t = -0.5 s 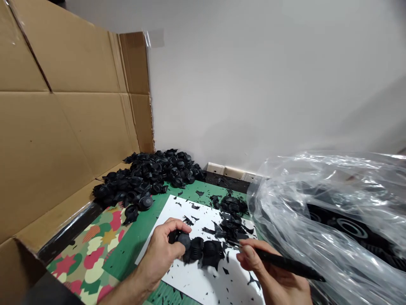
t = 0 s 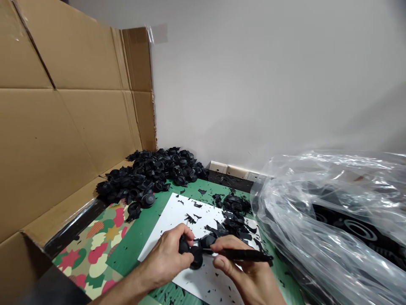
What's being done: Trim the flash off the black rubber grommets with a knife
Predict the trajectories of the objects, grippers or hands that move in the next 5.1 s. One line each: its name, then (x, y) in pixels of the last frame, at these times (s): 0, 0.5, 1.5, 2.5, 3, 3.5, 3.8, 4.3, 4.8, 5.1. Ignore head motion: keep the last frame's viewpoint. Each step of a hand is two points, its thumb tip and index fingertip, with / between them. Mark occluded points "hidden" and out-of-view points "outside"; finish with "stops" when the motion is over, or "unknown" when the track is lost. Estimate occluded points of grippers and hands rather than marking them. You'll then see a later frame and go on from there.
black-handled trimming knife: (240, 254) (222, 240) (256, 224) (245, 235) (269, 230) hidden hidden hidden hidden hidden
cluster of black rubber grommets with flash: (197, 250) (191, 253) (200, 248) (209, 243) (210, 244) (209, 238) (203, 240) (199, 242) (199, 246) (204, 244)
left hand: (187, 257)/(193, 243) (184, 254)/(195, 242) (186, 268)/(195, 243) (208, 252)/(214, 244) (206, 254)/(210, 245) (209, 248)/(212, 230) (211, 251)/(213, 230) (205, 243)/(205, 252) (192, 211)/(190, 214) (191, 208)/(189, 222)
right hand: (214, 253)/(214, 252) (201, 248)/(201, 248) (235, 221)/(237, 223) (222, 239)/(221, 242) (252, 224)/(251, 224) unknown

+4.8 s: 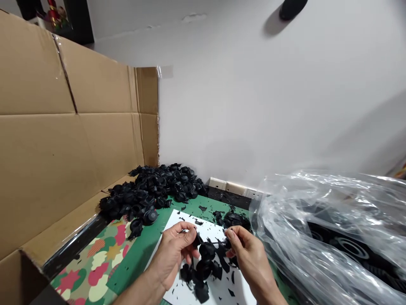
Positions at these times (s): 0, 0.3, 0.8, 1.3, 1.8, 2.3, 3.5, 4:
cluster of black rubber grommets with flash: (204, 264) (209, 263) (211, 266) (211, 268) (211, 266) (227, 255) (225, 269) (223, 270)
ribbed black rubber grommet: hidden hidden hidden hidden hidden (198, 250) (189, 254) (188, 256)
left hand: (198, 226)/(195, 231) (196, 223)/(194, 238) (200, 225)/(206, 255) (210, 238)/(205, 251) (215, 239)/(204, 247) (199, 241)/(196, 242) (188, 243)/(188, 244) (189, 244)/(188, 246)
right hand: (226, 227)/(227, 240) (228, 232)/(225, 232) (209, 247)/(207, 243) (216, 245)/(213, 258) (218, 239)/(217, 255) (234, 233)/(235, 246) (232, 235)/(230, 249) (230, 236)/(230, 251)

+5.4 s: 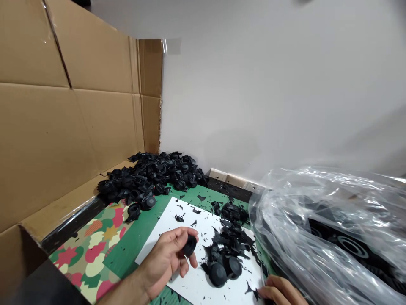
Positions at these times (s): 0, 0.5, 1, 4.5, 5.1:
ribbed black rubber grommet: (189, 245) (194, 253) (199, 261) (198, 267) (201, 257)
left hand: (192, 232)/(197, 236) (200, 269)/(201, 246) (205, 277)/(208, 254) (201, 282)/(205, 266) (208, 272)/(204, 254)

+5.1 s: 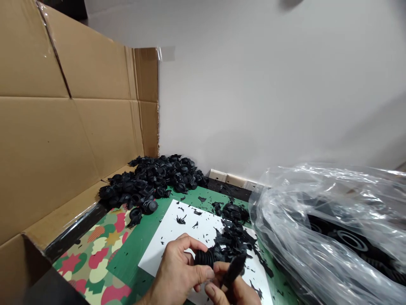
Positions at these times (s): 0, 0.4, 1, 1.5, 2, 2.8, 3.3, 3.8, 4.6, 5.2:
black-handled trimming knife: hidden (240, 257) (233, 254) (232, 257) (258, 261) (316, 272) (303, 271) (276, 246) (245, 217) (243, 230)
cluster of black rubber grommets with flash: (223, 252) hidden hidden hidden hidden (231, 266) (236, 255) (222, 267) (214, 260) (215, 247)
ribbed black rubber grommet: (204, 258) (157, 213) stops
ribbed black rubber grommet: hidden (214, 259) (206, 256) (204, 251) (204, 248) hidden hidden hidden (205, 242) (199, 234)
left hand: (211, 273)/(206, 255) (213, 278)/(212, 236) (208, 274)/(215, 248) (204, 261)/(207, 242) (202, 259)/(205, 241) (226, 251)/(231, 251) (236, 266)/(239, 252) (218, 267)/(224, 250) (209, 256)/(212, 248) (203, 220)/(197, 230)

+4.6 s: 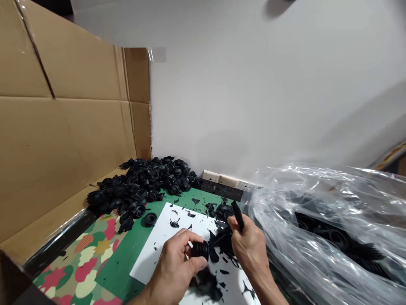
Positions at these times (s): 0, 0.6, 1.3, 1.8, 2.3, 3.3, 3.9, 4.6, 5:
black-handled trimming knife: (239, 220) (236, 235) (222, 243) (255, 227) (248, 251) (249, 243) (263, 247) (217, 258) (222, 262)
cluster of black rubber grommets with flash: (208, 269) (210, 255) (195, 236) (227, 245) (217, 249) (222, 266) (221, 277) hidden hidden
ribbed black rubber grommet: (200, 250) (193, 242) hidden hidden (199, 250) (191, 241) (196, 250) (195, 256) (198, 255)
left hand: (203, 265)/(207, 255) (197, 227)/(192, 238) (217, 253)/(208, 262) (219, 273)/(210, 287) (203, 253)/(202, 263) (196, 243)/(197, 240) (201, 253)/(194, 249) (191, 235)/(192, 249) (205, 266)/(203, 246)
right hand: (233, 220)/(233, 227) (222, 229)/(223, 240) (207, 240)/(207, 242) (231, 217)/(230, 229) (227, 244)/(228, 242) (235, 238)/(233, 235) (251, 238)/(236, 243) (201, 255)/(203, 268) (205, 254)/(207, 268)

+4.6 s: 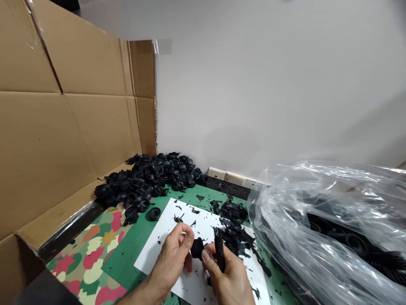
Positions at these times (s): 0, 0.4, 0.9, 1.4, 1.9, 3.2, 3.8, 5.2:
black-handled trimming knife: (219, 252) (224, 255) (227, 253) (227, 252) (226, 250) (227, 250) (220, 255) (208, 255)
ribbed black rubber grommet: (197, 248) (200, 247) (202, 249) (201, 248) (202, 249) (192, 240) (197, 246) (194, 253)
left hand: (193, 228)/(195, 241) (207, 258)/(205, 239) (202, 255)/(198, 239) (202, 254)/(200, 236) (201, 253)/(201, 238) (192, 228)/(186, 242) (207, 260)/(202, 236) (188, 255)/(201, 250)
right hand: (203, 248)/(205, 261) (207, 247)/(209, 261) (210, 245)/(213, 259) (211, 245)/(212, 257) (210, 243)/(211, 257) (208, 244)/(211, 252) (204, 249)/(204, 255) (208, 252)/(206, 261)

